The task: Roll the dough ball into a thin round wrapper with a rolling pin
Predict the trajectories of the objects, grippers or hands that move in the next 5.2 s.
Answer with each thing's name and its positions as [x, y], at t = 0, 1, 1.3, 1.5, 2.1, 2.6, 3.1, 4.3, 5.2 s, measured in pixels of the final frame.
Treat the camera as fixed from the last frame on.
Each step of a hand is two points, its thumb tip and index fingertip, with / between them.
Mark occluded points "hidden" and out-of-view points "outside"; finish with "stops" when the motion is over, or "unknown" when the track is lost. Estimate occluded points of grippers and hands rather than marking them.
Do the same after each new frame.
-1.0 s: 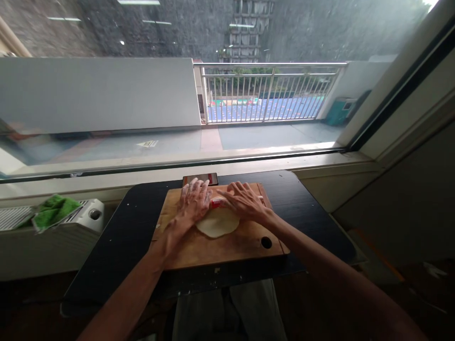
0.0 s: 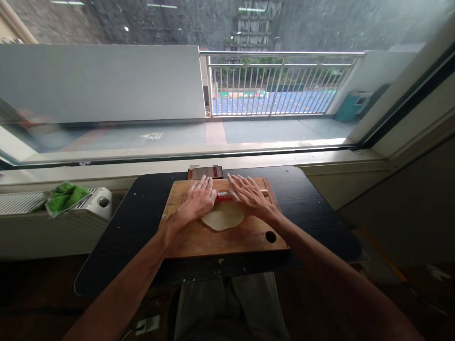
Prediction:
left hand: [214, 190]/[213, 179] [219, 201]/[217, 185] [216, 203]/[218, 193] [217, 202]/[219, 193] [216, 205]/[217, 194] [218, 206]/[228, 189] [222, 211]/[224, 194] [231, 207]/[231, 196] [231, 206]/[227, 197]
right hand: [230, 189]/[227, 174] [231, 195]/[226, 186] [227, 185]/[222, 183] [225, 187]/[221, 187] [226, 191]/[225, 193] [234, 189]/[222, 194] [225, 197]/[223, 195] [235, 192]/[235, 190] [233, 193]/[231, 195]

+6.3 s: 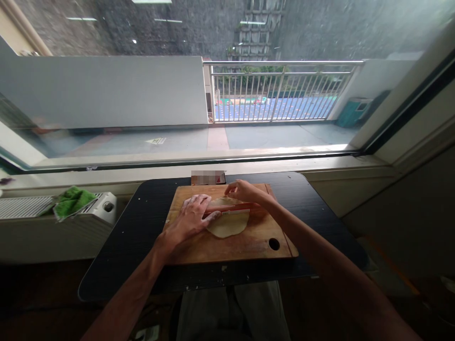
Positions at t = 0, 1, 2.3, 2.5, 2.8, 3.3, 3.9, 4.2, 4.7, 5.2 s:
right hand: [230, 196]/[225, 195] [226, 199]/[218, 200] [228, 195]/[220, 200] [228, 195]/[221, 200] [227, 196]/[219, 199] [227, 198]/[219, 199] [225, 199]/[220, 203] stops

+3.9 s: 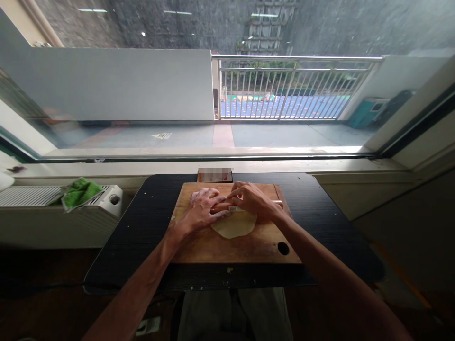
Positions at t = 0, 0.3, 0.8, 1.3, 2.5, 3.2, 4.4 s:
wooden rolling pin with red label: [235, 207] [236, 207] [236, 207] [235, 206] [235, 201] [233, 197] [234, 203]
left hand: [230, 210]/[228, 201] [230, 211]/[225, 201] [230, 211]/[222, 199] [230, 212]/[223, 200] [218, 193]/[216, 179] [219, 184]/[216, 167] [225, 197]/[224, 182]
right hand: [232, 199]/[226, 202] [233, 196]/[231, 203] [234, 195]/[231, 201] [230, 198]/[228, 203] [238, 189]/[238, 171] [236, 180]/[236, 165] [234, 192]/[234, 174]

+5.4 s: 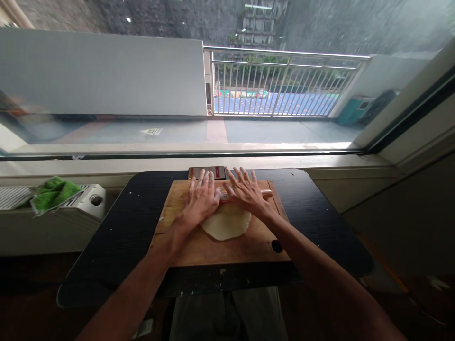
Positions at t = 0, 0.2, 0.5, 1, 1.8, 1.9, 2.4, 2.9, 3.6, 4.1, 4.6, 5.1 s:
wooden rolling pin with red label: [227, 197] [226, 190] [226, 195] [228, 207] [227, 185] [226, 184] [226, 192] [225, 191] [226, 196] [226, 194] [226, 194] [226, 190]
left hand: [217, 188]/[213, 172] [215, 179]/[208, 163] [216, 185]/[211, 170] [218, 214]/[218, 195] [213, 179]/[210, 185] [212, 175]/[209, 180] [211, 184]/[208, 171] [211, 183]/[207, 169] [215, 189]/[210, 175] [214, 186]/[210, 171] [216, 186]/[211, 172] [217, 182]/[212, 171]
right hand: [224, 184]/[225, 166] [223, 180]/[217, 165] [224, 182]/[224, 166] [239, 207]/[233, 188] [234, 181]/[233, 183] [234, 176]/[234, 177] [236, 184]/[234, 170] [236, 183]/[235, 168] [235, 189]/[239, 176] [235, 187]/[237, 172] [233, 186]/[236, 171] [231, 181]/[235, 167]

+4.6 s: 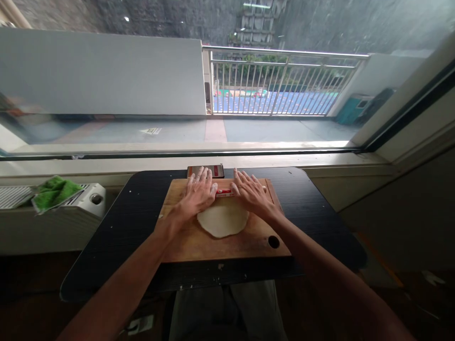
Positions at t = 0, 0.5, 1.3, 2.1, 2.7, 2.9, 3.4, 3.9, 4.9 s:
wooden rolling pin with red label: [225, 192] [224, 189] [223, 195] [219, 162] [223, 166] stops
left hand: [214, 184]/[210, 171] [216, 180]/[211, 170] [224, 194]/[220, 177] [211, 168]/[209, 164] [216, 171]/[212, 168] [216, 171]/[212, 169] [215, 172]/[213, 169] stops
right hand: [232, 184]/[234, 169] [230, 179]/[233, 166] [231, 191]/[233, 175] [227, 190]/[222, 189] [226, 191]/[221, 192] [226, 193]/[221, 195] [224, 199]/[218, 202] [219, 199]/[212, 201] [236, 187]/[237, 193]

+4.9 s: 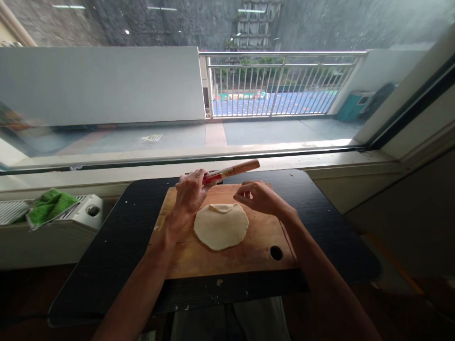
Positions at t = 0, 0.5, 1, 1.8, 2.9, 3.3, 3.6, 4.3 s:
wooden rolling pin with red label: [220, 175] [222, 216] [222, 200] [222, 208] [222, 204] [222, 198] [222, 206] [222, 209]
left hand: [212, 182]/[210, 179] [216, 218]/[219, 208] [211, 189]/[211, 173] [210, 196]/[210, 175] [210, 194]/[208, 174] [212, 189]/[210, 172] [211, 196]/[211, 177] [212, 200]/[210, 177]
right hand: [234, 195]/[236, 201] [233, 207]/[230, 193] [230, 186]/[227, 169] [230, 195]/[227, 178] [226, 192]/[224, 175] [226, 187]/[223, 169] [226, 195]/[223, 176] [223, 199]/[220, 179]

